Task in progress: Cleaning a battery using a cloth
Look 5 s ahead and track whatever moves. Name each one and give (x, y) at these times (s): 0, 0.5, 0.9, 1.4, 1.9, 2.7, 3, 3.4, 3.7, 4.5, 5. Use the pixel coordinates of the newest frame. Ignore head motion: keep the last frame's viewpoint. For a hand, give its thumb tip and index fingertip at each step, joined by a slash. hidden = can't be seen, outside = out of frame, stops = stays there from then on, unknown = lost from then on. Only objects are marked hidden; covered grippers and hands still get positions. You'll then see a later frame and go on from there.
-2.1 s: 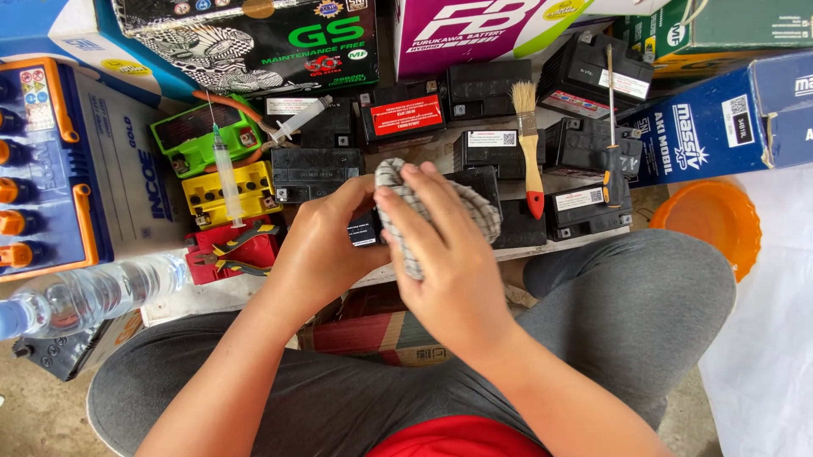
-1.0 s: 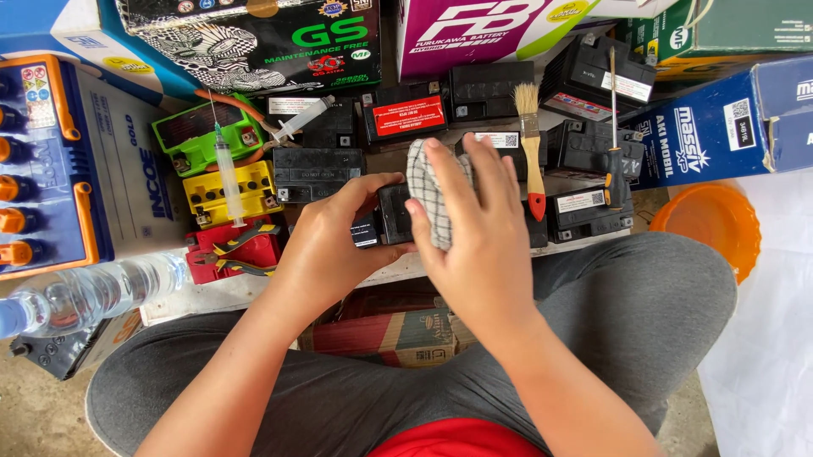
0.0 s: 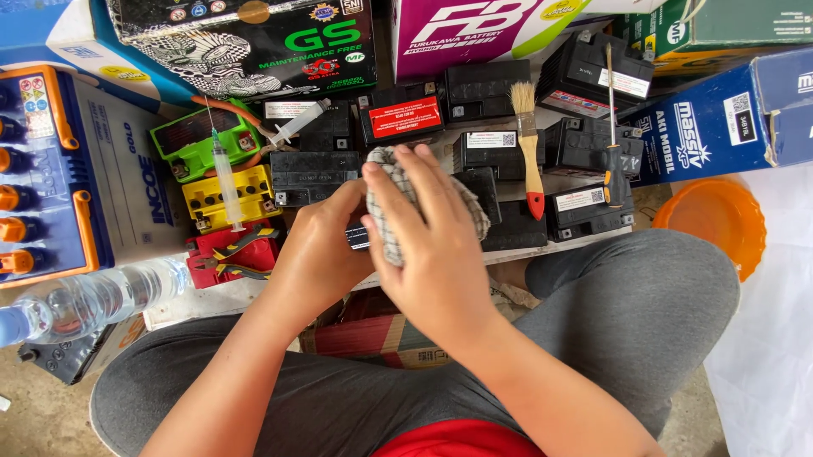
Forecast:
checkered cloth: (422, 203) (433, 200) (465, 187) (425, 209) (404, 212) (429, 208) (437, 191) (458, 192) (412, 211) (451, 217) (414, 229)
left hand: (367, 244)/(381, 194) (375, 249)/(359, 137) (408, 253)/(353, 133) (365, 247)/(357, 135) (359, 233)/(346, 139) (394, 251)/(354, 134) (395, 254)/(354, 133) (409, 255)/(350, 132) (364, 236)/(350, 136) (408, 254)/(350, 131) (350, 247)/(352, 138)
right hand: (370, 217)/(369, 168) (372, 219)/(373, 166) (448, 190)/(452, 148) (377, 237)/(371, 189) (357, 233)/(341, 188) (392, 236)/(383, 179) (403, 212)/(404, 158) (443, 207)/(444, 155) (370, 231)/(353, 190) (441, 234)/(444, 189) (362, 257)/(364, 210)

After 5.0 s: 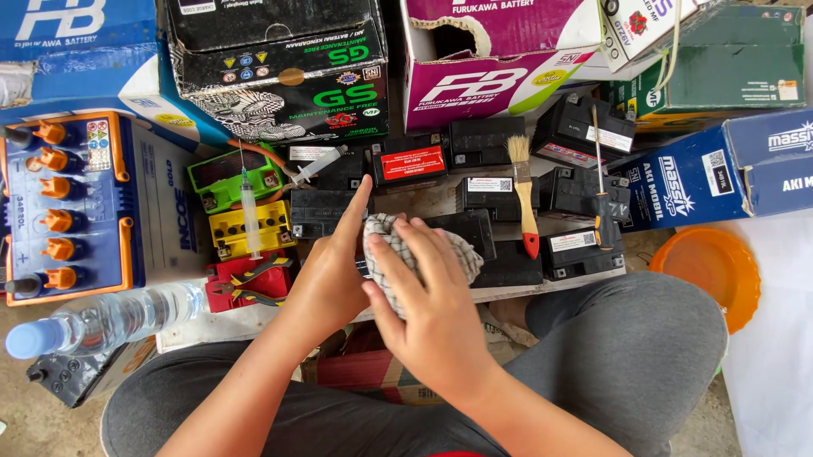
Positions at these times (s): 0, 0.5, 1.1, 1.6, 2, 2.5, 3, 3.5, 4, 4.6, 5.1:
checkered cloth: (417, 260) (442, 242) (452, 234) (466, 243) (420, 254) (457, 247) (450, 268) (476, 262) (426, 242) (496, 233) (497, 241)
left hand: (358, 276)/(365, 179) (398, 280)/(366, 174) (410, 283)/(363, 175) (411, 284)/(364, 174) (375, 269)/(362, 177) (410, 284)/(366, 177) (413, 285)/(374, 177) (403, 256)/(398, 201) (404, 256)/(394, 207) (405, 256)/(402, 215) (467, 270)/(465, 196)
right hand: (369, 284)/(373, 242) (395, 262)/(398, 221) (422, 248)/(421, 211) (457, 254)/(452, 221) (383, 270)/(371, 241) (441, 259)/(442, 222) (442, 283)/(428, 257) (467, 269)/(460, 240) (416, 250)/(403, 219) (492, 228)/(501, 188) (501, 226)/(490, 198)

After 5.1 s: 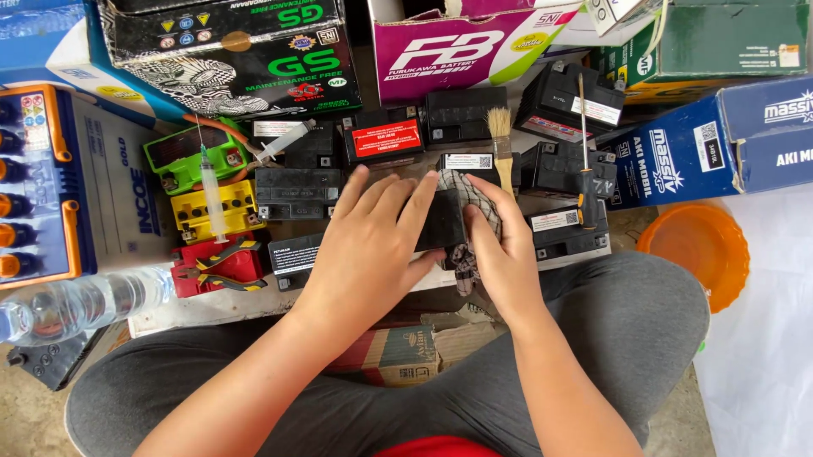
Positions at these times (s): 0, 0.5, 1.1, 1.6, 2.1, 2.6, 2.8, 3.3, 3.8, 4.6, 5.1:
black battery: (413, 223) (416, 229) (428, 223) (416, 228) (401, 227) (394, 224) (395, 226) (398, 227) (399, 226) (405, 225) (407, 224)
checkered cloth: (470, 225) (469, 220) (481, 210) (453, 225) (431, 225) (421, 223) (409, 220) (416, 211) (427, 211) (511, 125) (454, 110)
left hand: (438, 255)/(432, 176) (445, 261)/(430, 195) (437, 257)/(406, 192) (420, 261)/(383, 203) (402, 260)/(368, 202) (371, 264)/(365, 185) (364, 269)/(361, 190) (368, 266)/(367, 199) (369, 268)/(370, 201) (362, 268)/(366, 204) (385, 270)/(380, 189)
right hand: (474, 208)/(464, 178) (464, 208)/(458, 179) (479, 215)/(487, 175) (442, 230)/(442, 195) (420, 233)/(416, 199) (403, 232)/(398, 198) (383, 230)/(385, 193) (391, 216)/(394, 181) (408, 222)/(408, 184) (483, 125)/(520, 88) (489, 179)/(462, 111)

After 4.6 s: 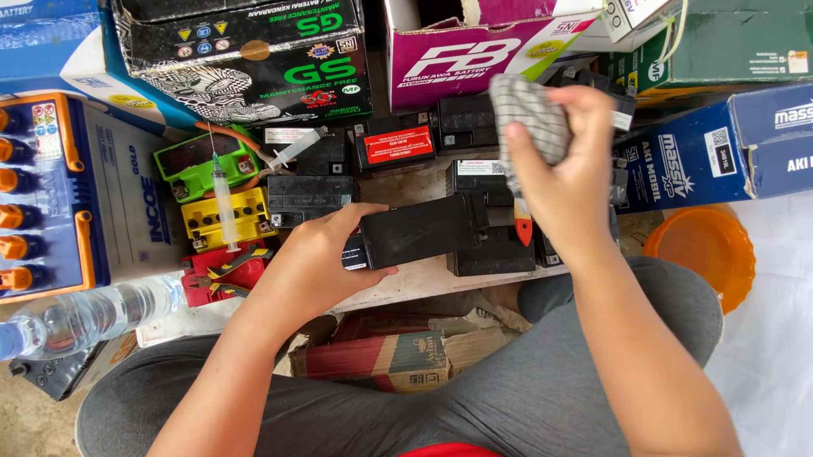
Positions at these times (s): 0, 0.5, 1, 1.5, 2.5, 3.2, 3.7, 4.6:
black battery: (423, 231) (426, 230) (417, 222) (419, 211) (420, 222) (424, 221) (429, 222) (430, 225)
checkered cloth: (531, 131) (469, 116) stops
screwdriver with black and orange handle: (598, 162) (598, 162) (598, 162) (598, 162) (598, 162) (598, 162) (598, 162) (518, 133)
left hand: (380, 275)/(384, 210) (404, 276)/(398, 195) (403, 267)/(388, 198) (396, 254)/(380, 194) (384, 257)/(383, 194) (409, 269)/(403, 189) (415, 262)/(412, 204) (421, 266)/(403, 189)
right hand: (506, 132)/(545, 95) (510, 185)/(482, 117) (446, 253)/(431, 189) (414, 253)/(411, 166) (394, 261)/(366, 172) (549, 142)/(552, 97) (586, 173)/(618, 144) (514, 167)/(492, 152)

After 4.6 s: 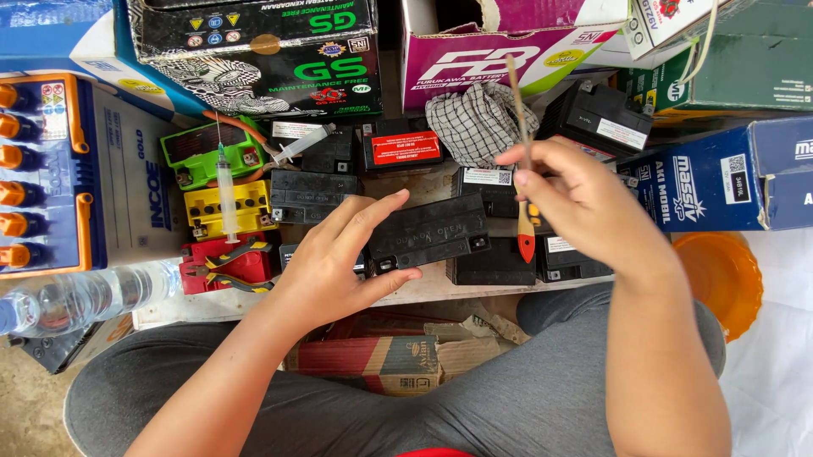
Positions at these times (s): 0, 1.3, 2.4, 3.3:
screwdriver with black and orange handle: (525, 146) (499, 128) (523, 288) (588, 177)
left hand: (416, 273)/(403, 194) (420, 266)/(412, 197) (430, 267)/(410, 196) (267, 157)/(270, 133)
right hand: (519, 180)/(497, 162) (502, 158)/(482, 116) (546, 334)/(532, 294) (587, 209)/(597, 177)

